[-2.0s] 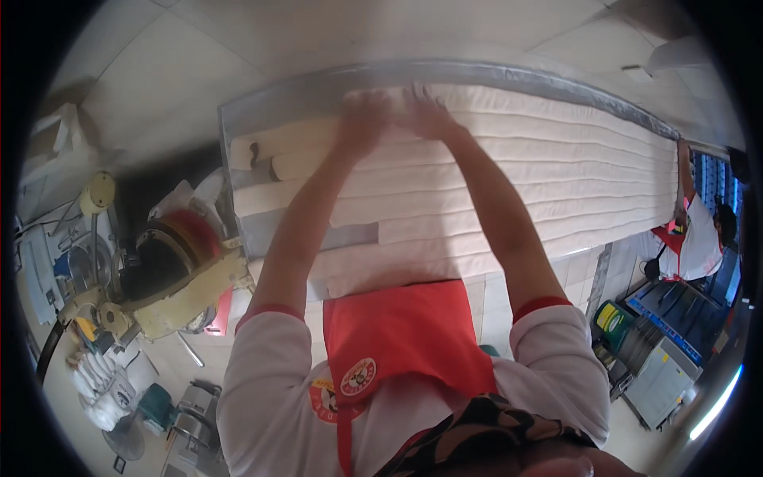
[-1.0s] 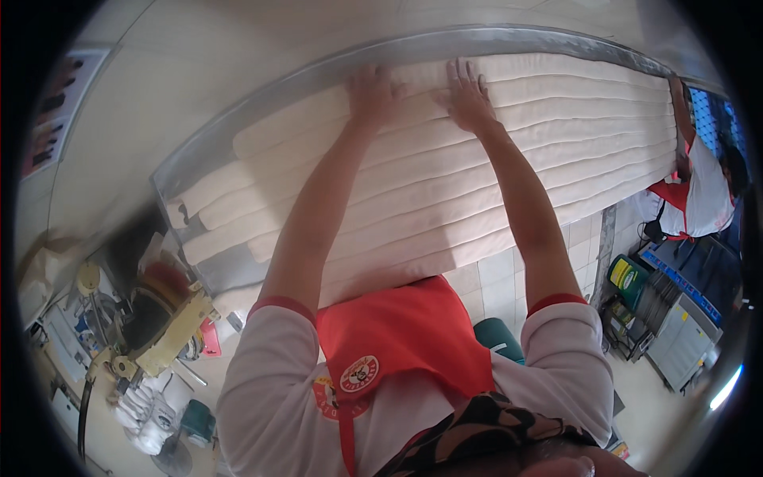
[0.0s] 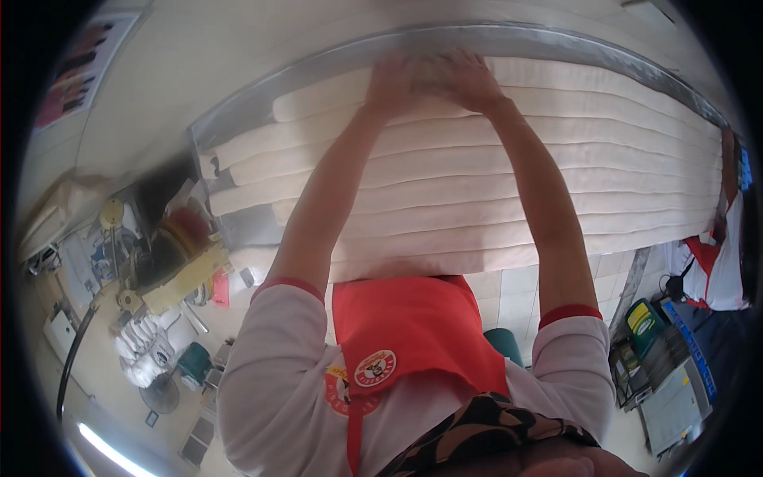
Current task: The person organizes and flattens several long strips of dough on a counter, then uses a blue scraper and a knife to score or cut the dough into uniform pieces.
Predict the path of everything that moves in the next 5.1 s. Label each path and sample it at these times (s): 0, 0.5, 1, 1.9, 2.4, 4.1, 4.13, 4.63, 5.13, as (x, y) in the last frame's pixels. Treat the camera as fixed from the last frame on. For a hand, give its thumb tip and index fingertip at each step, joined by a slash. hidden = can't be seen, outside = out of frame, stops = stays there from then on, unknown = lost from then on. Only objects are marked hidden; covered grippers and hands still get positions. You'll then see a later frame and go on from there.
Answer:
long dough strip: (525, 72) (476, 71) (427, 78) (381, 87) (444, 80) (470, 85) (470, 85) (470, 85) hidden
left hand: (429, 87)/(421, 59) (357, 90)/(346, 64) (309, 110)/(294, 84) (279, 112)/(279, 95) (289, 114)/(290, 96) (405, 231)/(395, 203) (403, 239)/(394, 212) (289, 343)/(291, 338) (348, 345)/(354, 346)
right hand: (436, 88)/(441, 57) (406, 88)/(403, 59) (338, 106)/(335, 76) (296, 122)/(287, 90) (298, 131)/(302, 93) (481, 146)/(502, 121) (475, 155)/(496, 129) (344, 251)/(350, 223) (228, 303)/(211, 296)

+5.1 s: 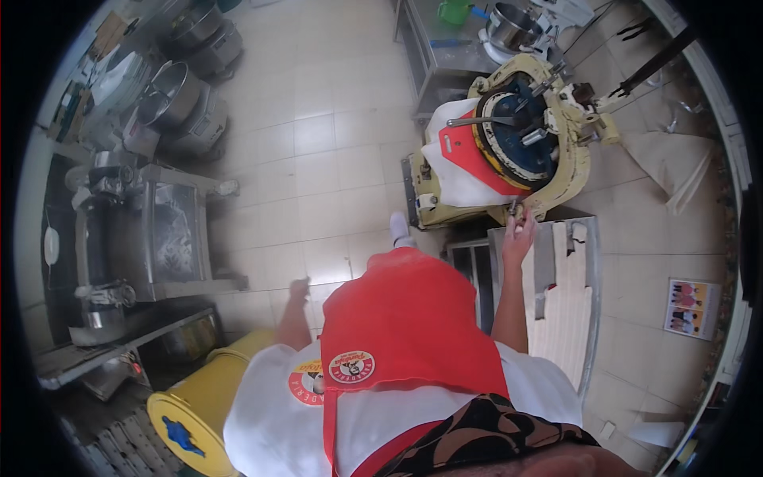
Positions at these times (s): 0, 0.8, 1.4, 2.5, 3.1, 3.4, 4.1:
blue plastic dough scraper: (479, 12) (479, 12) (479, 12) (454, 3) (431, 53) (414, 94) (376, 317)
blue-handled knife: (449, 43) (449, 43) (449, 43) (422, 76) (253, 154) (237, 180) (224, 220)
left hand: (311, 275)/(307, 281) (316, 126)/(313, 132) (406, 1)/(404, 4) (447, 12)/(456, 12) (389, 53)/(393, 53) (416, 101)/(426, 103) (378, 310)/(388, 313)
right hand: (512, 219)/(528, 207) (447, 60)/(449, 51) (448, 78)/(455, 84) (405, 88)/(413, 95) (251, 149)/(249, 154) (239, 177)/(237, 181) (231, 213)/(231, 209)

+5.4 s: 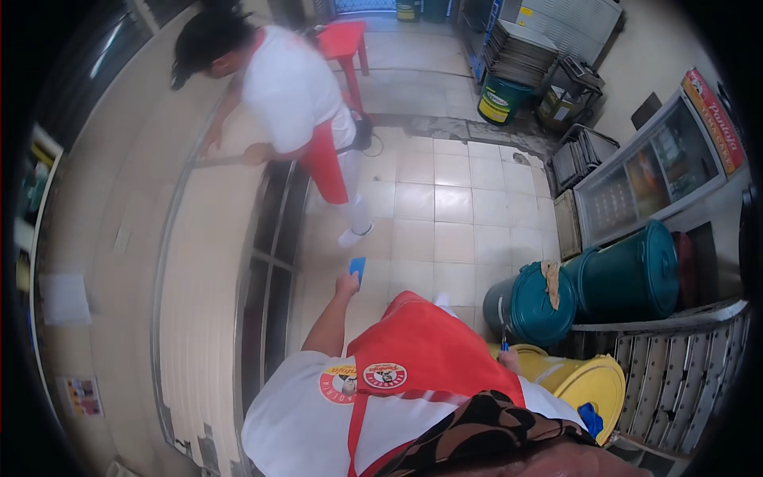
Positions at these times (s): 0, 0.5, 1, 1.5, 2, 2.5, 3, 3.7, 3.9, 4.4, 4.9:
blue plastic dough scraper: (356, 268) (398, 209) (407, 139) (412, 62) (378, 93) (362, 51) (272, 72) (278, 32) stops
blue-handled knife: (504, 340) (539, 228) (521, 162) (518, 149) (474, 94) (403, 51) (415, 66) (418, 51) (417, 52) (411, 61) (343, 37)
left hand: (356, 270)/(350, 272) (389, 223)/(384, 228) (397, 166)/(394, 172) (411, 96)/(406, 98) (374, 132)/(370, 139) (359, 96)/(358, 102) (269, 96)/(265, 110) (327, 67)/(305, 70) (330, 57)/(310, 59) unknown
right hand: (501, 351)/(498, 355) (539, 238)/(541, 242) (521, 167)/(521, 171) (516, 155)/(517, 159) (475, 96)/(477, 98) (404, 54)/(407, 56) (423, 69)/(427, 69) (420, 52)/(424, 53) (420, 53)/(423, 54) (413, 62)/(416, 64) (349, 36)/(351, 38)

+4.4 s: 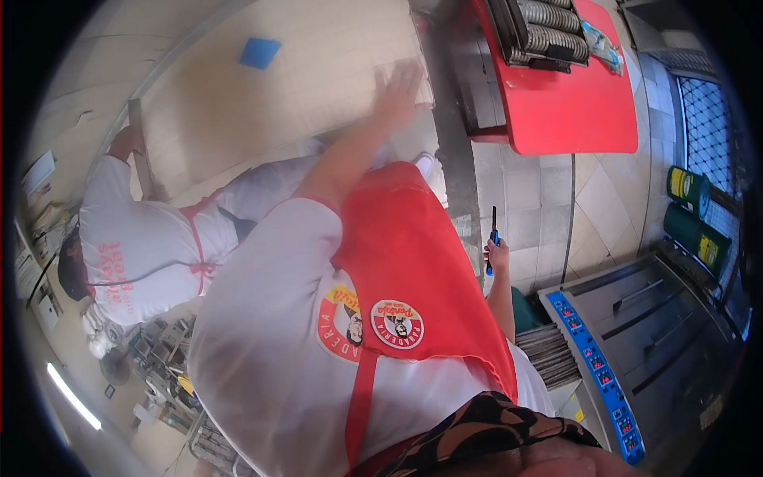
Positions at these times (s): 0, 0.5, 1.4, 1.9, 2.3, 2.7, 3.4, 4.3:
blue-handled knife: (495, 234) (498, 119) (465, 33) outside outside (446, 34) (438, 53) (431, 84)
right hand: (489, 238)/(489, 241) (498, 137)/(496, 141) (464, 51)/(476, 32) (437, 18)/outside (434, 18)/outside (447, 61)/(447, 24) (442, 79)/(443, 49) (426, 106)/(431, 81)

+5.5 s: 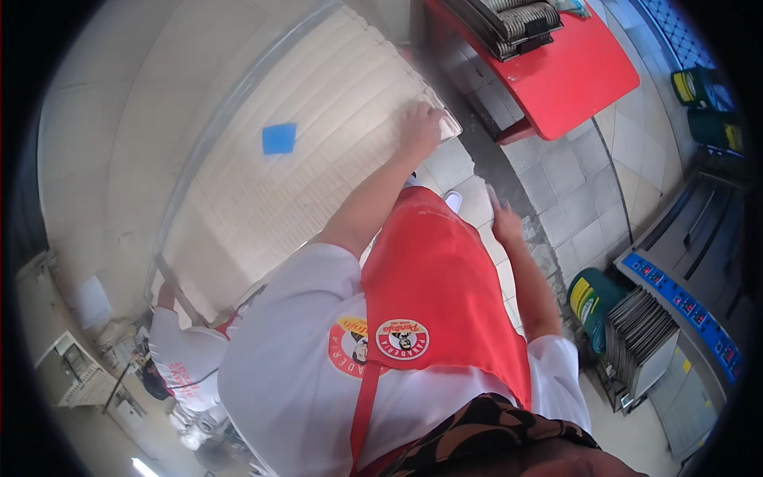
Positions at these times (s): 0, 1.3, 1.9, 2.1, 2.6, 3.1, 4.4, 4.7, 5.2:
blue plastic dough scraper: (279, 138) (279, 138) (279, 138) (279, 138) (279, 138) (279, 138) (305, 133) (309, 128) (306, 123)
blue-handled knife: (494, 200) (531, 229) (532, 220) (536, 226) (534, 238) (526, 228) (467, 157) (446, 119) (433, 99)
left hand: (437, 127)/(444, 113) (446, 129)/(427, 103) unknown
right hand: (500, 218)/(492, 188) (529, 238)/(535, 220) (529, 231)/(536, 212) (532, 235)/(540, 217) (528, 249)/(537, 234) (524, 238)/(533, 222) (473, 180)/(473, 155) (456, 147)/(456, 121) (445, 131)/(447, 102)

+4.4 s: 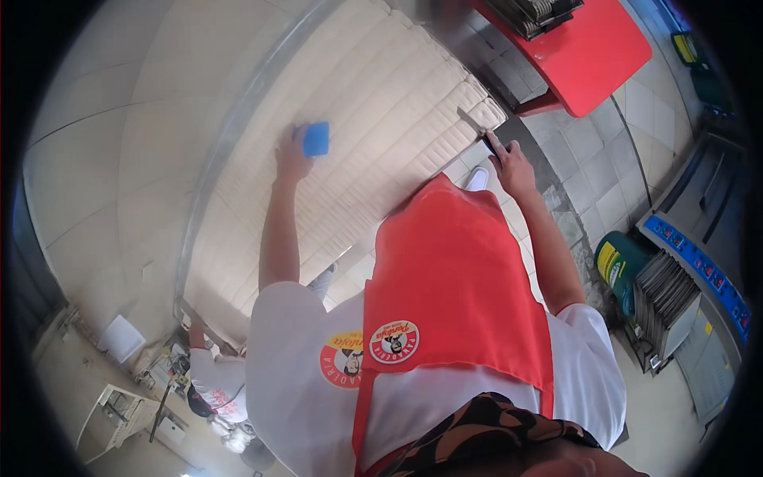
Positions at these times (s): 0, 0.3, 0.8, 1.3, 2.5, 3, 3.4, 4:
blue plastic dough scraper: (314, 140) (318, 136) (320, 134) (314, 16) hidden hidden hidden hidden
blue-handled knife: (484, 135) (458, 97) (442, 78) (529, 176) (347, 37) (353, 44) (383, 69) (414, 94)
left hand: (309, 154)/(305, 124) (312, 154)/(309, 120) (314, 152)/(315, 123) (316, 10)/(311, 4) (321, 44)/(317, 38) (337, 39)/(337, 28) (350, 57)/(358, 44) (385, 84)/(397, 72)
right hand: (492, 158)/(490, 132) (472, 126)/(468, 98) (459, 111)/(457, 80) (524, 186)/(538, 161) (374, 58)/(355, 33) (379, 65)/(362, 43) (401, 88)/(385, 64) (425, 114)/(412, 87)

